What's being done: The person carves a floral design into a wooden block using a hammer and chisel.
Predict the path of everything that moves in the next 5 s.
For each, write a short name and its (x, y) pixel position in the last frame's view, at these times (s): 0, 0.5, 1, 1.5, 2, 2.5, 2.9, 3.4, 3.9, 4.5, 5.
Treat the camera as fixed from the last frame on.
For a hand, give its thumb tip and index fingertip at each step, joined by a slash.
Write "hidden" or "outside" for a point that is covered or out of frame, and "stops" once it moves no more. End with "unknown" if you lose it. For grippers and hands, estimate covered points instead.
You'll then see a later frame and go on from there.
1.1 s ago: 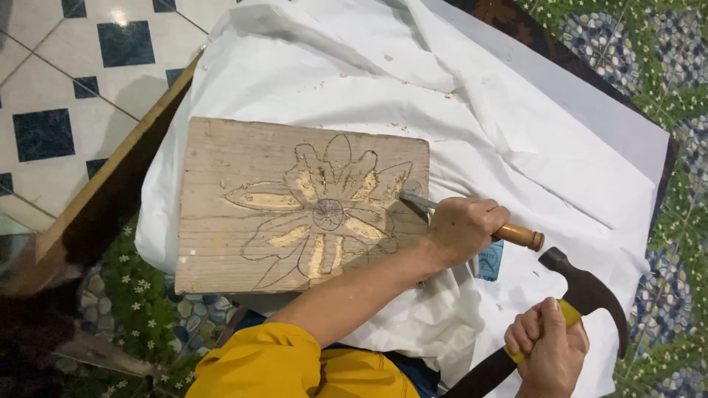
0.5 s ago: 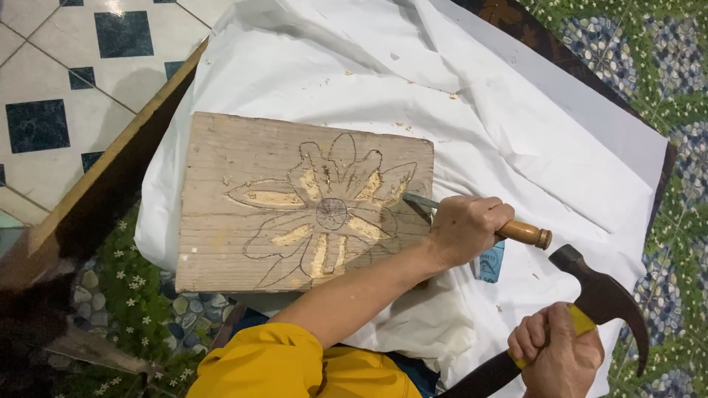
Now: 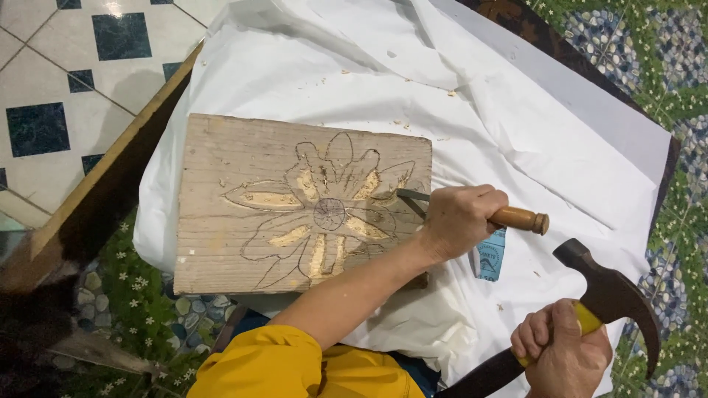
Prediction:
claw hammer with yellow and black handle: (570, 326) (568, 323) (546, 311) (523, 305) (501, 298) (475, 297) (473, 302) (452, 310) (475, 309) stops
wooden-handled chisel: (473, 209) (476, 212) (467, 214) (454, 206) (346, 141) (372, 175) (346, 163) (170, 189) (259, 201) (398, 216) (406, 245)
wooden block with carved flower: (303, 206) (303, 206) (303, 206) (303, 206) (303, 206) (303, 206) (303, 206) (294, 243) (360, 243) (358, 235) (358, 235)
left hand: (510, 208)/(497, 218) (504, 214)/(500, 221) (491, 208)/(488, 220) (471, 201)/(475, 212) (401, 141)/(388, 127) (405, 191)/(406, 178) (380, 147)/(368, 132) (222, 174)/(194, 156) (324, 187)/(317, 170) (419, 226)/(427, 221) (420, 274)/(424, 269)
right hand: (564, 301)/(557, 320) (562, 297)/(556, 314) (546, 287)/(538, 309) (522, 281)/(517, 293) (509, 272)/(501, 275) (485, 262)/(479, 258) (472, 268)/(475, 266) (448, 268)/(447, 264) (480, 271)/(482, 272) (490, 274)/(488, 275) (487, 273)/(486, 273)

